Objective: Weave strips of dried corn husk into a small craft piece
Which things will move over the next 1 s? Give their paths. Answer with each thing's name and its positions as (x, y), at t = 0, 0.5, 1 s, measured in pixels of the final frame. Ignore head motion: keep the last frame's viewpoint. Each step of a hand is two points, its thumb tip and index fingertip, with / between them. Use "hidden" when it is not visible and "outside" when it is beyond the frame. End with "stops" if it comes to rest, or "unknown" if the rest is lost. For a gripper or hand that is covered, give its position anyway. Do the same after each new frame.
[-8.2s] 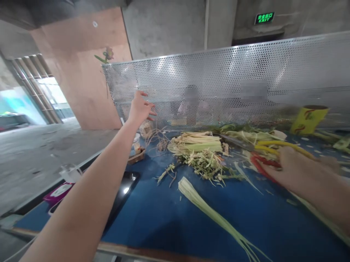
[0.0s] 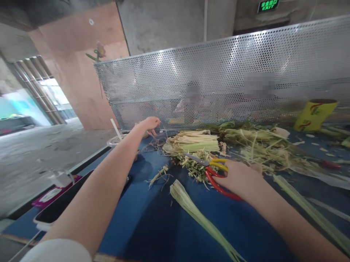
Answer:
brown jute twine: (156, 143) (154, 149) (154, 151)
left hand: (160, 117)/(160, 118) (149, 164)/(148, 165) (149, 161)/(148, 158)

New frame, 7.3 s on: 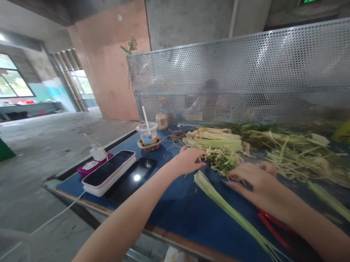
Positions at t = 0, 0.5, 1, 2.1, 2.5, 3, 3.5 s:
bunch of long pale green corn husk strips: (227, 207) (224, 201) (227, 194) (247, 179) (256, 185) (249, 185) (245, 179)
left hand: (204, 164)/(207, 154) (205, 179)/(206, 173) (213, 176)/(209, 177) (211, 168)/(210, 173) (210, 152)/(212, 153) (217, 154)/(213, 152) (225, 164)/(221, 165)
right hand: (229, 183)/(228, 179) (219, 198)/(219, 192) (221, 189)/(231, 197) (234, 165)/(229, 173) (238, 169)/(230, 176) (234, 168)/(229, 175) (239, 165)/(237, 174)

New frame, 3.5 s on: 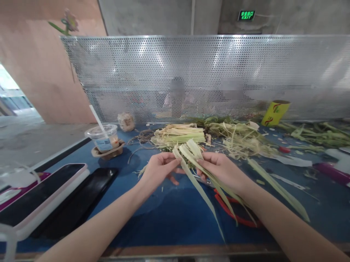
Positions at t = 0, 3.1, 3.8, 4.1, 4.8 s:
bunch of long pale green corn husk strips: (200, 171) (11, 209) (66, 172) (154, 162) (186, 170)
right hand: (195, 160)/(195, 167) (15, 194)/outside (73, 149)/(64, 155) (146, 138)/(147, 144) (180, 159)/(178, 163)

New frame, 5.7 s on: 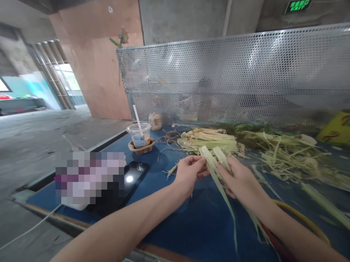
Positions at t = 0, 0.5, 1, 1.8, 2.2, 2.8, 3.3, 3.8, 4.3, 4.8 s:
bunch of long pale green corn husk strips: (223, 178) (222, 179) (224, 180) (221, 184) (222, 187) (228, 194) (235, 201) (233, 199) (237, 200) (232, 194)
left hand: (209, 157)/(205, 161) (214, 161)/(206, 160) (217, 167)/(206, 160) (214, 164)/(208, 162) (212, 162)/(204, 164) (229, 171)/(219, 175) (231, 171)/(221, 171) (230, 170)/(220, 171) (232, 171)/(220, 169) (237, 169)/(226, 170)
right hand: (216, 164)/(221, 171) (218, 164)/(222, 170) (224, 166)/(230, 173) (215, 167)/(226, 176) (222, 162)/(223, 174) (220, 167)/(231, 173) (227, 164)/(234, 175) (226, 165)/(233, 172) (229, 164)/(237, 174) (229, 155)/(236, 168)

